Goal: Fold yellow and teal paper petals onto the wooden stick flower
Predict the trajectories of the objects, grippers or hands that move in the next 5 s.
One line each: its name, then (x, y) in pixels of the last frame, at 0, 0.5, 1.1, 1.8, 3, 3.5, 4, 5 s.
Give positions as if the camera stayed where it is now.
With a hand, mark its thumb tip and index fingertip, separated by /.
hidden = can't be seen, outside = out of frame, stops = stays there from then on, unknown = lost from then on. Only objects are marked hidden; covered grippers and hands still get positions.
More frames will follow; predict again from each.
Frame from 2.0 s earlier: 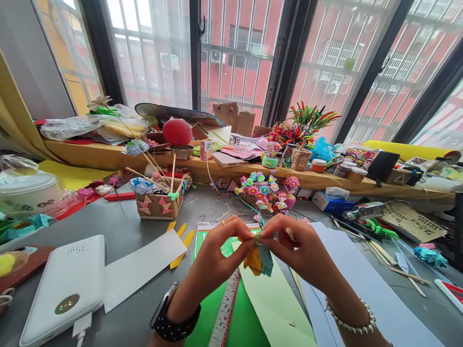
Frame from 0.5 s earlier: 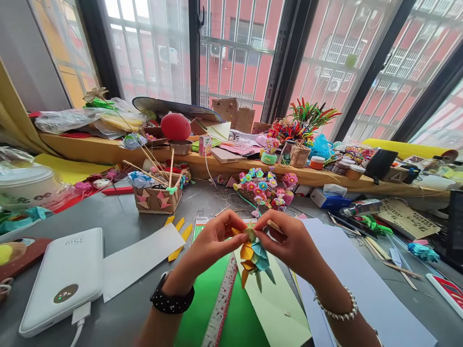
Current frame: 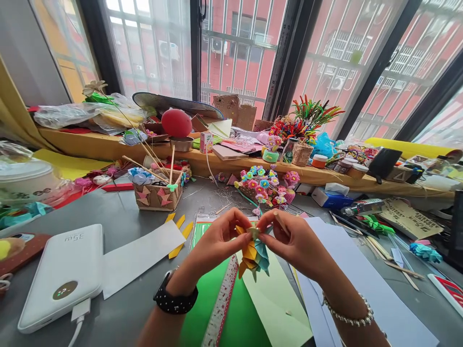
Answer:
yellow and teal paper flower: (253, 254) (256, 254) (253, 240) (252, 229) (248, 236) (252, 228) (254, 228) (248, 243)
wooden stick: (281, 227) (278, 227) (274, 231) (279, 222) (278, 230) (277, 222) (279, 223) (300, 251)
left hand: (256, 235)/(250, 231) (254, 239)/(249, 236) (250, 229)/(251, 230) (259, 231)/(260, 223) (240, 209)/(251, 225) (252, 220)/(262, 217) (255, 219)/(264, 220) (250, 223)/(244, 231)
right hand: (258, 236)/(259, 234) (260, 237)/(258, 238) (259, 230)/(254, 229) (263, 225)/(255, 218) (265, 230)/(257, 228) (267, 223)/(257, 215) (268, 221)/(260, 221) (263, 247)/(255, 241)

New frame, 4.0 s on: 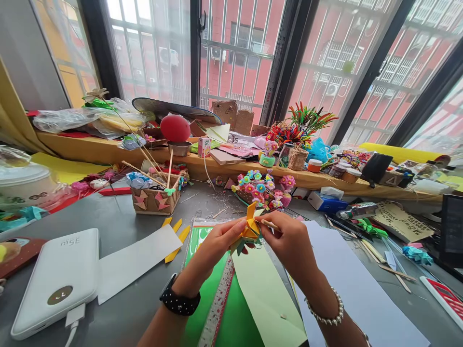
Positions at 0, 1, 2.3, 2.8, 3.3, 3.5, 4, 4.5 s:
yellow and teal paper flower: (249, 231) (242, 246) (241, 260) (242, 259) (239, 252) (239, 254) (247, 256) (246, 259)
wooden stick: (273, 227) (291, 253) (267, 247) (283, 246) (283, 249) (285, 254) (289, 244) (287, 244)
left hand: (249, 223)/(259, 223) (244, 226)/(239, 234) (252, 241)/(246, 247) (254, 242)/(247, 248) (249, 234)/(242, 241) (248, 232)/(241, 240) (253, 232)/(248, 239) (254, 230)/(247, 241)
right hand: (263, 224)/(255, 224) (256, 249)/(248, 244) (256, 248)/(247, 247) (254, 245)/(252, 250) (248, 247)/(249, 254) (251, 252)/(247, 256) (260, 241)/(255, 244) (260, 242)/(256, 247)

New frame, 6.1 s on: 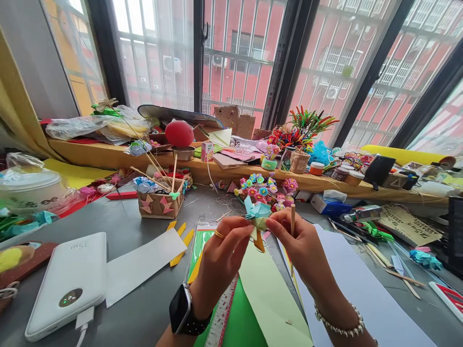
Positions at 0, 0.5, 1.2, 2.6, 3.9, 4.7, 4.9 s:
yellow and teal paper flower: (258, 218) (259, 220) (256, 214) (247, 226) (239, 214) (249, 218) (250, 220)
wooden stick: (293, 231) (292, 232) (294, 234) (279, 237) (292, 213) (282, 233) (282, 233)
left hand: (246, 235)/(256, 231) (247, 244)/(258, 239) (258, 226)/(250, 223) (259, 238)/(252, 216) (245, 223)/(239, 200) (256, 232)/(249, 203) (255, 231)/(251, 204)
right hand: (267, 219)/(270, 227) (270, 217)/(273, 228) (269, 223)/(268, 226) (258, 232)/(252, 237) (282, 210)/(269, 212) (261, 231)/(259, 230) (261, 231)/(255, 228)

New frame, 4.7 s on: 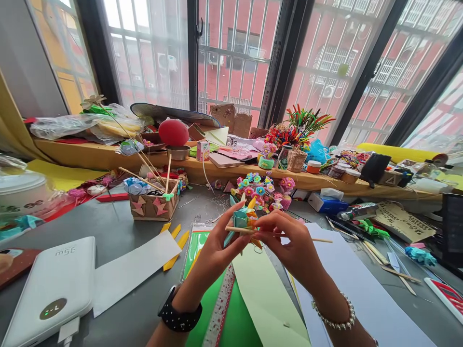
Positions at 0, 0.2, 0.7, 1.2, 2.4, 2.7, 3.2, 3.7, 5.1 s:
yellow and teal paper flower: (245, 220) (246, 222) (247, 219) (244, 225) (247, 233) (247, 231) (248, 227) (245, 217) (240, 226)
wooden stick: (279, 235) (279, 235) (285, 230) (287, 230) (285, 247) (284, 243) (278, 232) (277, 232) (275, 237)
left hand: (252, 235)/(245, 204) (251, 234)/(246, 205) (244, 227)/(238, 202) (239, 231)/(243, 226) (243, 235)/(246, 238) (244, 236)/(248, 238) (246, 226)/(235, 210) (245, 233)/(217, 190) (250, 249)/(247, 212)
right hand: (257, 234)/(255, 232) (257, 233)/(251, 230) (260, 227)/(252, 225) (253, 230)/(244, 233) (247, 233)/(251, 240) (248, 233)/(247, 242) (254, 227)/(253, 233) (253, 232)/(251, 235) (248, 234)/(247, 240)

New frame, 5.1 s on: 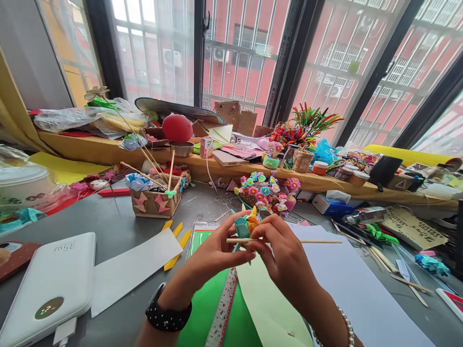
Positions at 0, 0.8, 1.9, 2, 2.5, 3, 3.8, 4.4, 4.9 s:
yellow and teal paper flower: (246, 227) (245, 227) (245, 227) (247, 227) (247, 232) (246, 231) (235, 225) (237, 226) (257, 242)
wooden stick: (284, 241) (285, 241) (282, 244) (282, 247) (278, 253) (280, 255) (284, 258) (273, 265) (283, 235)
left hand: (257, 253)/(252, 213) (258, 252)/(252, 215) (256, 247)/(250, 212) (256, 246)/(252, 214) (256, 249)/(254, 224) (255, 248)/(256, 224) (243, 233)/(238, 213) (242, 225)/(244, 220) (251, 234)/(249, 232)
right hand: (254, 237)/(252, 243) (252, 235)/(251, 240) (252, 244)/(253, 235) (256, 241)/(254, 238) (260, 238)/(255, 243) (260, 240)/(255, 244) (254, 252)/(251, 239) (253, 250)/(243, 249) (260, 229)/(265, 236)

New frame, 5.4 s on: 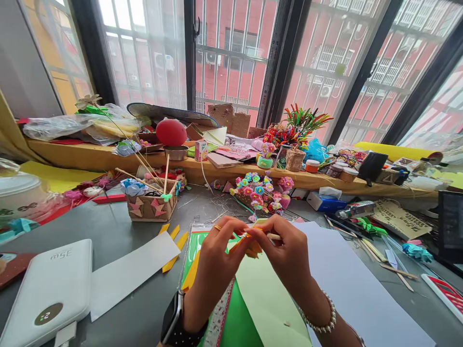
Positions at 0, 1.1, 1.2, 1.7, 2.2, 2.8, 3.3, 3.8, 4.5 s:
yellow and teal paper flower: (252, 244) (252, 258) (255, 262) (255, 269) (254, 267) (251, 260) (251, 262) (252, 273) (248, 262)
wooden stick: (276, 237) (287, 249) (292, 246) (292, 245) (288, 245) (289, 243) (287, 244) (285, 233) (283, 235)
left hand: (251, 235)/(249, 235) (249, 247)/(248, 249) (252, 253)/(249, 255) (252, 256)/(251, 259) (254, 252)/(251, 246) (254, 246)/(247, 245) (253, 251)/(249, 251) (256, 255)/(251, 250) (251, 247)/(241, 247)
right hand: (251, 230)/(258, 239) (257, 247)/(252, 238) (257, 252)/(254, 241) (255, 258)/(259, 249) (256, 252)/(262, 250) (259, 244)/(261, 246) (260, 246)/(261, 248) (257, 250)/(260, 251) (255, 244)/(257, 245)

